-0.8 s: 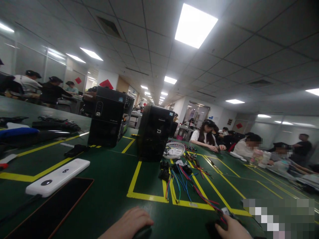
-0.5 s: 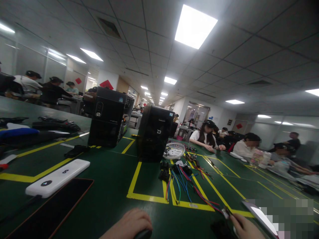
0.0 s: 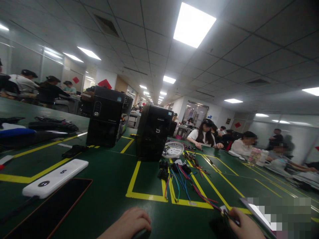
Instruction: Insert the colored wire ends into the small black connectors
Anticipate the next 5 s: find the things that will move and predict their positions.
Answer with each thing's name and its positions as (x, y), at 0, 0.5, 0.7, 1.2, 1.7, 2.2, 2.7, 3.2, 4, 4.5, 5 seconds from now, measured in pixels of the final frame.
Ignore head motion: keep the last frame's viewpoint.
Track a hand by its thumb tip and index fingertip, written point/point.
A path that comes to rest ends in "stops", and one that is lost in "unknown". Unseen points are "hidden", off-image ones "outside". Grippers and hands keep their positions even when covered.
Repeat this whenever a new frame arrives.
black connector block with attached cable: (219, 227) (220, 228) (219, 228) (219, 228) (220, 228) (220, 228) (219, 227) (215, 225) (213, 222) (212, 220) (211, 219)
right hand: (229, 217)/(227, 218) (231, 220)/(225, 219) (230, 219)/(224, 216) (227, 219)/(219, 221) (222, 211)/(220, 213) (226, 213)/(223, 215) (224, 215)/(220, 219) (225, 219)/(212, 217) (228, 202)/(226, 192) (214, 207)/(210, 208) (214, 209)/(209, 211)

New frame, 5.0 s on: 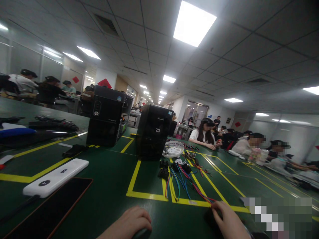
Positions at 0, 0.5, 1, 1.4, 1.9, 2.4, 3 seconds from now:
black connector block with attached cable: (211, 218) (210, 218) (210, 218) (209, 217) (205, 215) stops
right hand: (214, 207)/(210, 209) (213, 210)/(208, 215) (219, 218)/(208, 211) (217, 229)/(212, 227) (218, 234)/(209, 227) (214, 206)/(214, 211) (216, 209)/(211, 211)

